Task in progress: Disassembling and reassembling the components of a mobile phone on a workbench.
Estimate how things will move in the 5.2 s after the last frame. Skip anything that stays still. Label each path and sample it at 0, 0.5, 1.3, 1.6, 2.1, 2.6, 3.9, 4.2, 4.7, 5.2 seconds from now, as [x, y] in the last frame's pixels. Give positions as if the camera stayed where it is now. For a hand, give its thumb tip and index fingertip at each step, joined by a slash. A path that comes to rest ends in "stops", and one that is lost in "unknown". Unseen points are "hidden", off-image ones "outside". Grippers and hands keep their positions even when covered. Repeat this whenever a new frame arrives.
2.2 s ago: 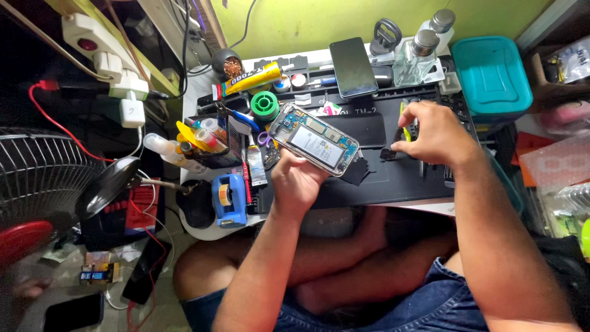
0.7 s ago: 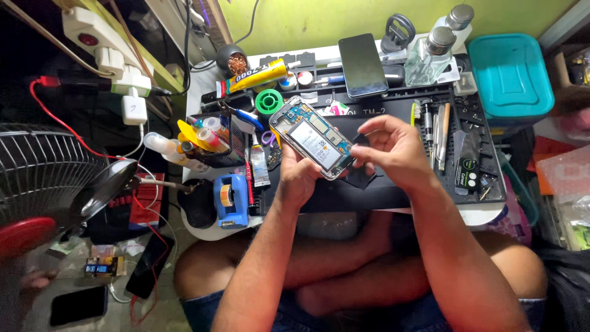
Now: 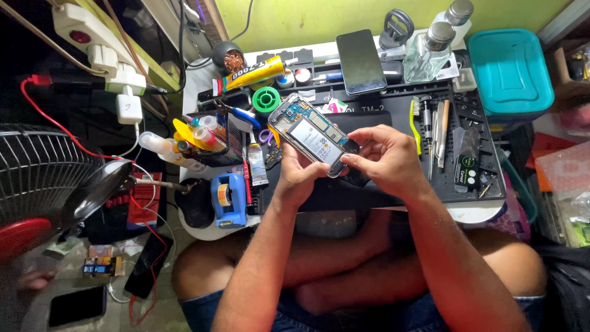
opened smartphone with exposed battery: [313, 136] [314, 136] [315, 137] [318, 139] [317, 139] [317, 137] [313, 139] [311, 138] [302, 136] [315, 164]
small black speaker module: [343, 161] [344, 161] [347, 164] [349, 166] [345, 167] [345, 165] [340, 171] [339, 169] [339, 157] [366, 166]
left hand: [330, 165]/[296, 120] [346, 171]/[313, 126] [350, 170]/[325, 128] [352, 176]/[325, 127] [350, 176]/[316, 127] [347, 176]/[309, 131] [340, 167]/[308, 125] [339, 168]/[305, 122] [321, 161]/[287, 118] [358, 202]/[280, 141]
right hand: [346, 156]/[350, 135] [346, 155]/[350, 134] [355, 144]/[350, 148] [354, 143]/[350, 148] [352, 152]/[348, 153] [355, 153]/[349, 155] [346, 152]/[345, 159] [341, 152]/[342, 159] [352, 147]/[345, 135] [338, 165]/[354, 145]

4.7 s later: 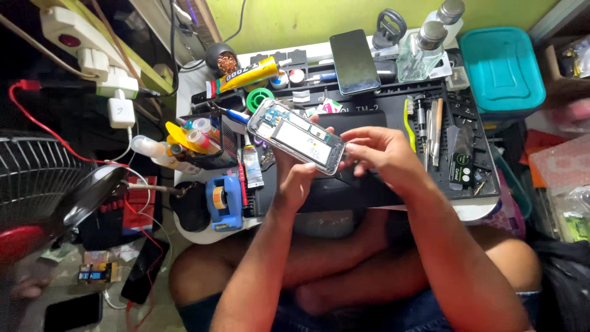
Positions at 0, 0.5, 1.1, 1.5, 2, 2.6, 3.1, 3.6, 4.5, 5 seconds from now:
opened smartphone with exposed battery: [297, 136] [310, 164] [319, 182] [263, 134] [269, 136] [298, 145] [299, 146] [292, 145] [297, 147] [308, 155]
small black speaker module: [335, 157] [361, 166] [376, 175] [313, 147] [300, 167] [310, 186] [315, 186] [308, 187] [315, 183] [324, 193]
thin black antenna sheet: [351, 172] [351, 172] [351, 172] [351, 172] [332, 164] [350, 162] [355, 166] [369, 166] [378, 183] [403, 165]
black L-shaped plastic midframe: hidden hidden hidden [328, 148] [328, 148] [339, 140] [343, 141] [353, 134] [353, 141] [349, 150]
left hand: [317, 161]/[282, 118] [354, 201]/[274, 142] [361, 218]/[327, 149] [287, 150]/[221, 123] [270, 141]/[253, 117] [301, 152]/[290, 118] [302, 154]/[287, 122] [282, 153]/[298, 120] [299, 149]/[279, 120] [303, 153]/[299, 128]
right hand: [347, 147]/[341, 135] [334, 165]/[349, 145] [361, 182]/[354, 161] [369, 134]/[368, 125] [342, 167]/[344, 154] [358, 151]/[354, 154] [353, 157]/[360, 149] [359, 149]/[366, 136] [375, 173]/[370, 143] [394, 145]/[390, 138]

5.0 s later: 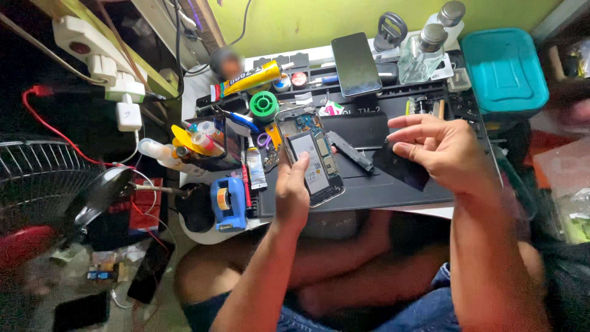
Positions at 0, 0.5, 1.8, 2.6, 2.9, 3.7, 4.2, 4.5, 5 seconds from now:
opened smartphone with exposed battery: [310, 158] [339, 165] [353, 184] [343, 176] [339, 173] [333, 171] [315, 171] [299, 165] [298, 169]
small black speaker module: [325, 195] hidden [374, 226] [363, 216] hidden hidden [339, 202] [315, 200] [316, 200]
thin black antenna sheet: [402, 167] [349, 175] [355, 195] [344, 178] [339, 183] [332, 181] [363, 145] [371, 165] [342, 177]
black L-shaped plastic midframe: [350, 152] [350, 152] [350, 152] [350, 152] [350, 152] [350, 152] [350, 152] [350, 152] [329, 151]
left hand: [304, 155]/[301, 131] [329, 171]/[324, 144] [338, 177]/[336, 150] [356, 190]/[293, 125] [357, 181]/[357, 171] [341, 175]/[347, 172] [316, 169]/[314, 146] [300, 164]/[274, 121] [304, 171]/[274, 126]
right hand: [395, 147]/[390, 140] [353, 153]/[364, 134] [366, 175]/[367, 159] [361, 160]/[359, 165] [358, 169]/[360, 175] [346, 181]/[365, 161] [388, 130]/[396, 118] [377, 142]/[373, 128] [343, 163]/[341, 142]

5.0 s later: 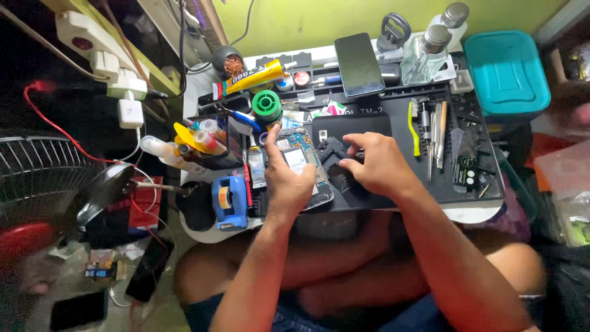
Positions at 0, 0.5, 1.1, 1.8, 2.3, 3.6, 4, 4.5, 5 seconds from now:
opened smartphone with exposed battery: [301, 168] [306, 167] [329, 161] stops
small black speaker module: [318, 199] [321, 199] [338, 191] [333, 193] stops
thin black antenna sheet: [345, 176] [355, 168] [396, 168] [378, 183] [406, 148] [359, 157] [364, 161] [365, 166] [368, 166]
black L-shaped plastic midframe: [334, 149] [340, 139] [367, 139] [357, 136] [351, 144] [342, 156] [351, 166] [350, 172] [353, 171]
left hand: [307, 170]/[277, 124] [305, 163]/[275, 122] [335, 162]/[300, 131] [332, 146]/[327, 127] [326, 154]/[328, 154] [342, 164]/[339, 128] [336, 166]/[336, 131] [334, 170]/[338, 132] [335, 170]/[339, 133]
right hand: [345, 162]/[344, 142] [354, 148]/[355, 129] [381, 147]/[381, 125] [368, 168]/[362, 137] [400, 131]/[409, 133] [354, 167]/[358, 162] [357, 161]/[364, 135] [360, 162]/[367, 137] [362, 165]/[365, 146]

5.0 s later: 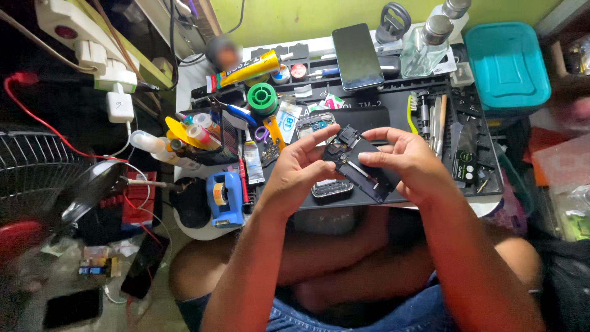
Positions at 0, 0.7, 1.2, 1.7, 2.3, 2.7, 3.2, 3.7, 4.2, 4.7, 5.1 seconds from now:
thin black antenna sheet: [367, 161] [366, 163] [366, 165] [367, 168] [367, 172] [369, 179] [368, 185] [371, 188] [370, 188] [367, 189] [358, 176]
black L-shaped plastic midframe: [352, 167] [351, 167] [352, 170] [353, 173] [350, 174] [349, 177] [346, 181] [344, 186] [345, 185] [345, 185] [338, 172]
left hand: [333, 166]/[338, 127] [335, 167]/[336, 128] [337, 169]/[340, 129] [339, 170]/[342, 130] [333, 163]/[340, 132] [342, 164]/[341, 129] [326, 167]/[338, 132] [329, 173]/[340, 130] [333, 176]/[339, 130] [330, 178]/[335, 128] [326, 162]/[328, 119]
right hand: [360, 160]/[364, 140] [359, 163]/[358, 153] [356, 164]/[360, 154] [353, 171]/[363, 160] [351, 164]/[353, 149] [346, 163]/[348, 133] [348, 167]/[347, 135] [341, 174]/[345, 138] [345, 174]/[347, 137] [342, 174]/[349, 139] [364, 130]/[353, 119]

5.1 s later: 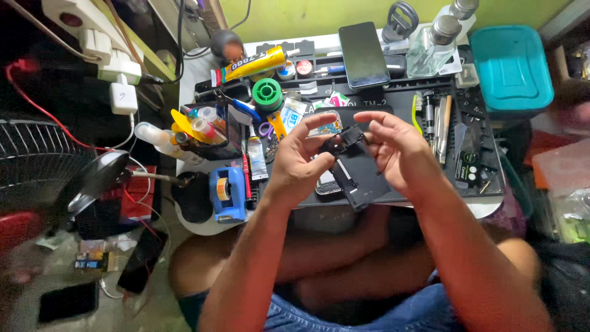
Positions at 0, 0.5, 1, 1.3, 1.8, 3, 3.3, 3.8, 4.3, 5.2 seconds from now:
opened smartphone with exposed battery: [327, 154] [327, 154] [327, 154] [327, 154] [327, 154] [325, 152] [323, 151] [337, 138] [341, 151] [340, 155]
thin black antenna sheet: [363, 173] [352, 162] [332, 164] [327, 149] [337, 165] [323, 161] [322, 158] [339, 147] [343, 155] [341, 156]
black L-shaped plastic midframe: [344, 169] [340, 142] [338, 157] [328, 161] [353, 162] [337, 153] [336, 150] [349, 135] [352, 142] [344, 140]
left hand: [331, 159]/[335, 116] [328, 159]/[334, 115] [327, 161]/[345, 126] [329, 147]/[350, 125] [303, 139]/[306, 125] [295, 153]/[297, 133] [294, 153]/[296, 134] [302, 132]/[289, 119] [314, 140]/[309, 114] [297, 133]/[312, 116]
right hand: [371, 128]/[360, 117] [349, 171]/[357, 105] [355, 146]/[354, 132] [354, 137]/[356, 128] [342, 145]/[331, 140] [311, 197]/[357, 139] [310, 189]/[352, 137] [334, 179]/[359, 124] [353, 156]/[361, 131] [348, 144]/[351, 131]

